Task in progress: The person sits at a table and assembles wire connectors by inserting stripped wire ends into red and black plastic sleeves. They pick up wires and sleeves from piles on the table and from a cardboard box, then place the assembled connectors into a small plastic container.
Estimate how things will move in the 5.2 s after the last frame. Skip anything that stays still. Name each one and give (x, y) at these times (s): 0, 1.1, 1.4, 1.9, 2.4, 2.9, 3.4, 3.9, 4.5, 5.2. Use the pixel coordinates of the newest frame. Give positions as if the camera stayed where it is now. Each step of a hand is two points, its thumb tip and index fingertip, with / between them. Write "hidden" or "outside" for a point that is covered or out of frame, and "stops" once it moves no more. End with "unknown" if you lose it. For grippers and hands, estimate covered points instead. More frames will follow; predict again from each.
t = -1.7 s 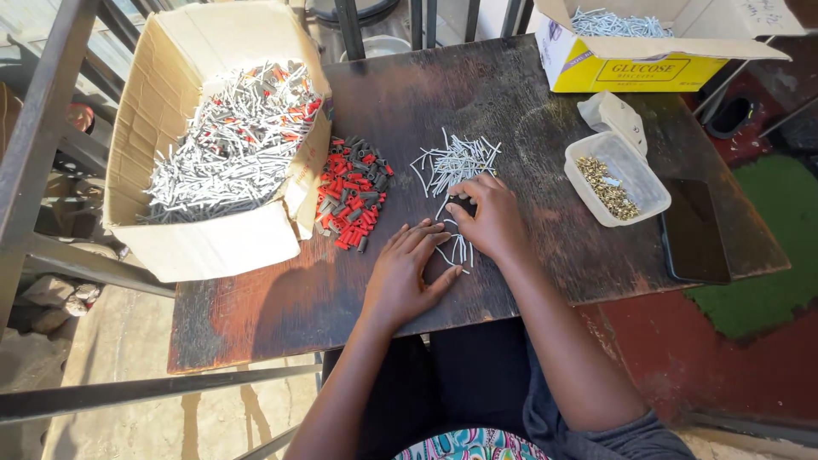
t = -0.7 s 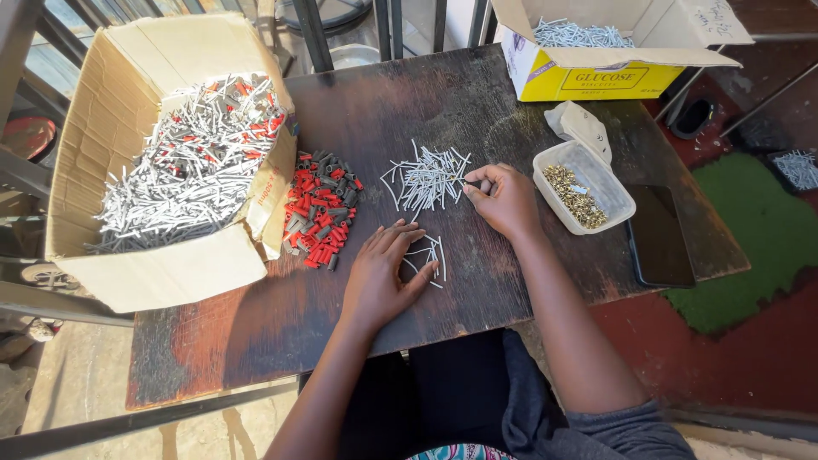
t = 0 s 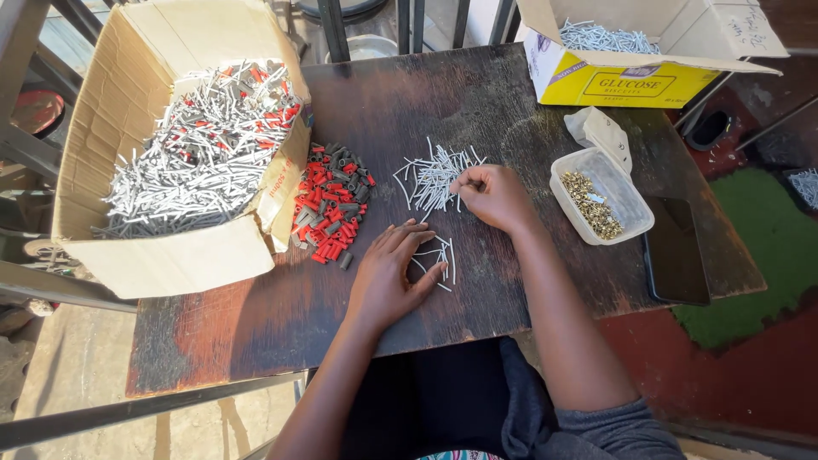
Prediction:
thin white wire piece: (459, 195) (440, 225) stops
right hand: (466, 189)/(456, 190) (451, 218)/(447, 214) (446, 223)/(442, 217) (466, 194)/(464, 192) (459, 208)/(454, 202) (457, 211)/(456, 210) (459, 213)/(460, 205) (458, 206)/(457, 206) (501, 237)/(502, 225) (504, 234)/(505, 232)

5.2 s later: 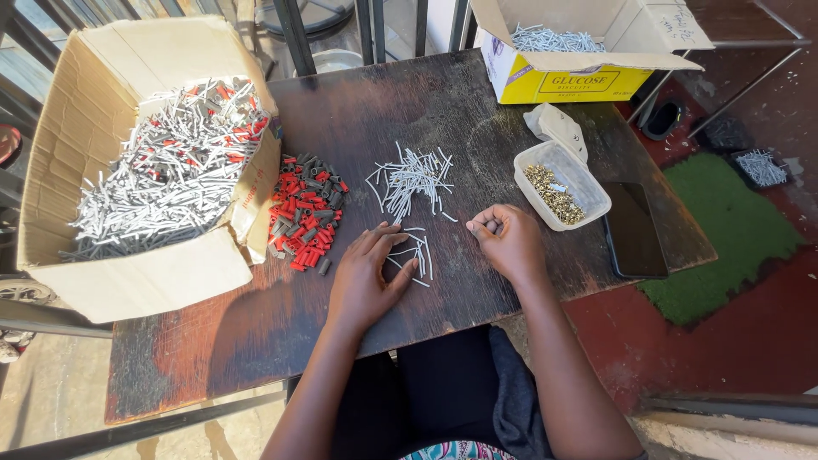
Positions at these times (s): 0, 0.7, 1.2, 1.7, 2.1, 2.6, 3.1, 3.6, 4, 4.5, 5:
left hand: (416, 262)/(408, 239) (416, 263)/(407, 241) (416, 261)/(408, 237) (407, 255)/(388, 227) (412, 259)/(404, 233) (409, 259)/(404, 244) (410, 260)/(404, 238) (411, 260)/(405, 232) (424, 267)/(414, 234) stops
right hand: (476, 227)/(476, 225) (536, 178)/(547, 169) (432, 185)/(430, 180) (408, 217)/(410, 215) (443, 190)/(446, 188) (442, 197)/(443, 195) (424, 216)/(426, 213) (439, 207)/(430, 212) (454, 197)/(436, 199) (444, 204)/(420, 203) (436, 210)/(418, 208)

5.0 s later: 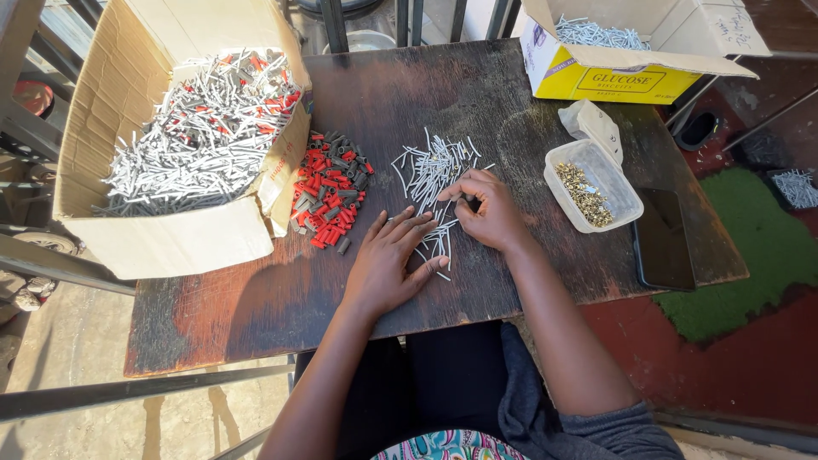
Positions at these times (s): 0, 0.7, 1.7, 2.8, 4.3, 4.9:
right hand: (461, 202)/(443, 198) (461, 185)/(461, 186) (471, 188)/(455, 185) (474, 182)/(462, 177) (448, 221)/(448, 215) (473, 200)/(473, 196)

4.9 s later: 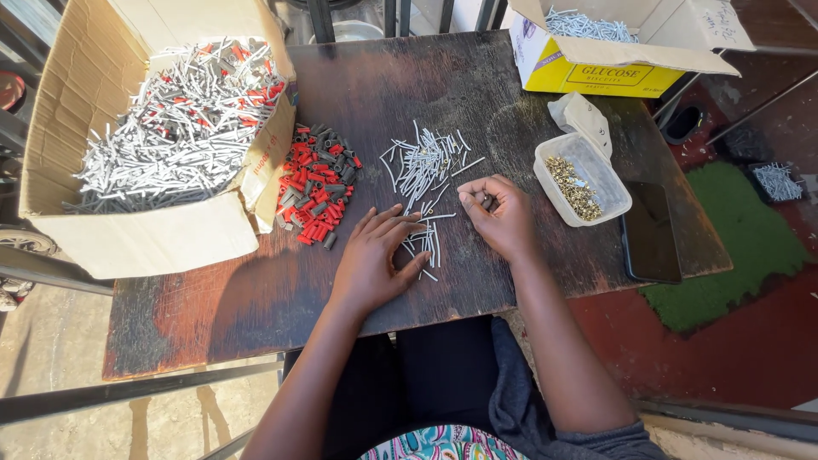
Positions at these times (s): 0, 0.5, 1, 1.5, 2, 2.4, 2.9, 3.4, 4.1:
short white wire piece: hidden hidden (432, 210) (481, 223) (481, 223) (481, 223) (481, 223) hidden hidden
left hand: (429, 256)/(425, 228) (433, 269)/(425, 231) (433, 267)/(426, 230) (428, 258)/(426, 230) (431, 265)/(425, 232) (436, 280)/(427, 234) (434, 266)/(427, 229) (427, 262)/(427, 223) (435, 265)/(426, 219)
right hand: (464, 195)/(463, 191) (435, 214)/(437, 212) (434, 214)/(437, 214) (510, 166)/(510, 170) (564, 199)/(561, 192) (487, 230)/(482, 218) (547, 211)/(540, 203) (458, 215)/(442, 190) (454, 207)/(434, 212)

